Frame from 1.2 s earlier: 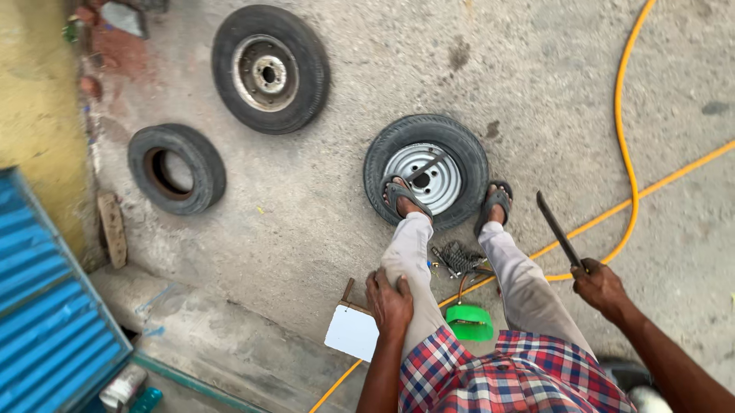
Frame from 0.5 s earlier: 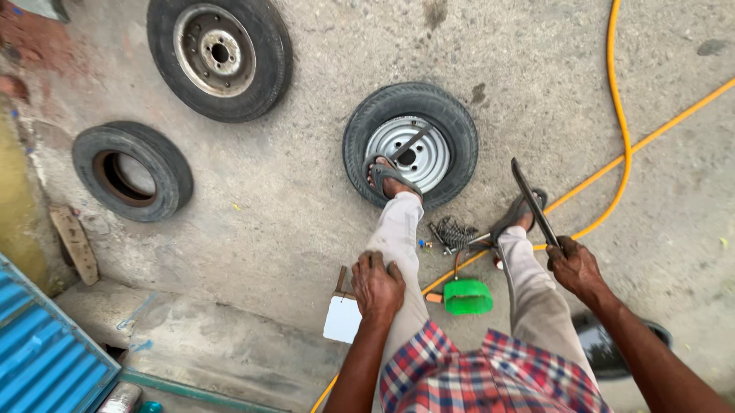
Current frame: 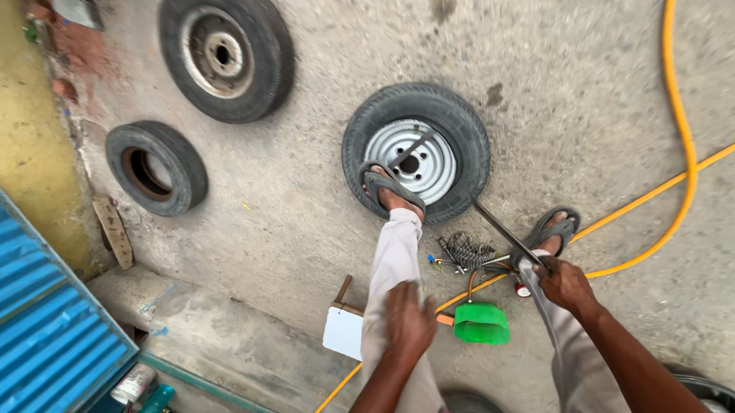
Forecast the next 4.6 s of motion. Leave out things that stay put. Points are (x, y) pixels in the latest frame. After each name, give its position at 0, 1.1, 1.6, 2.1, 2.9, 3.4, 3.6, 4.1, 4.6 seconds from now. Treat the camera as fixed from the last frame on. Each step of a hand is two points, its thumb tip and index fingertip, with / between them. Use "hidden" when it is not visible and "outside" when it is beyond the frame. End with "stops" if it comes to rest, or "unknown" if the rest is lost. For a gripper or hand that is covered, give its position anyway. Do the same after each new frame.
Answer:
long dark metal tire lever: (512, 240) (483, 217) (475, 235) (411, 186) (498, 222) (483, 201) (493, 223) (444, 386) (427, 365)
left hand: (434, 296)/(416, 281) (491, 210)/(472, 217) (479, 224)/(473, 231) (455, 173)/(448, 171) (352, 289)/(334, 275) (345, 269)/(337, 255) (340, 293)/(332, 279) (291, 385)/(284, 369) (268, 346)/(261, 328)
right hand: (536, 267)/(539, 263) (507, 232)/(512, 242) (484, 240)/(476, 250) (410, 191)/(403, 195) (503, 234)/(508, 240) (487, 214)/(492, 214) (495, 238)/(500, 238) outside (422, 399)/(425, 397)

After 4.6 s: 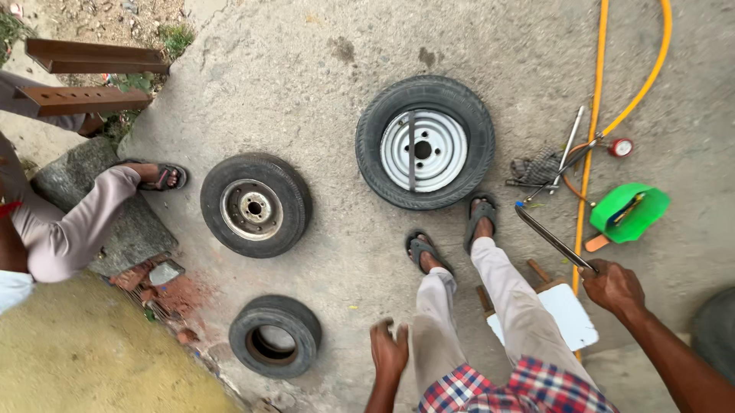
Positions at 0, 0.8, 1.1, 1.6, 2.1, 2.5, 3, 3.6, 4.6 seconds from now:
long dark metal tire lever: (557, 243) (499, 166) (506, 166) (495, 127) (470, 116) (461, 112) (485, 131) (519, 131) (508, 124)
flat metal tire iron with looped end: (411, 151) (411, 151) (411, 151) (411, 151) (376, 106) (288, 110) (458, 57) (518, 47) (518, 47)
left hand: (408, 333)/(393, 326) (383, 151)/(357, 159) (386, 140)/(355, 148) (376, 131)/(347, 138) (376, 133)/(367, 120) (283, 118)/(284, 113) (455, 78)/(449, 68) (455, 141)/(431, 121) (510, 132)/(517, 107)
right hand: (585, 273)/(592, 274) (516, 176)/(514, 169) (529, 185)/(522, 171) (519, 137)/(514, 130) (485, 102)/(485, 104) (475, 99)/(476, 102) (502, 126)/(503, 124) (544, 133)/(547, 127) (532, 133)/(547, 134)

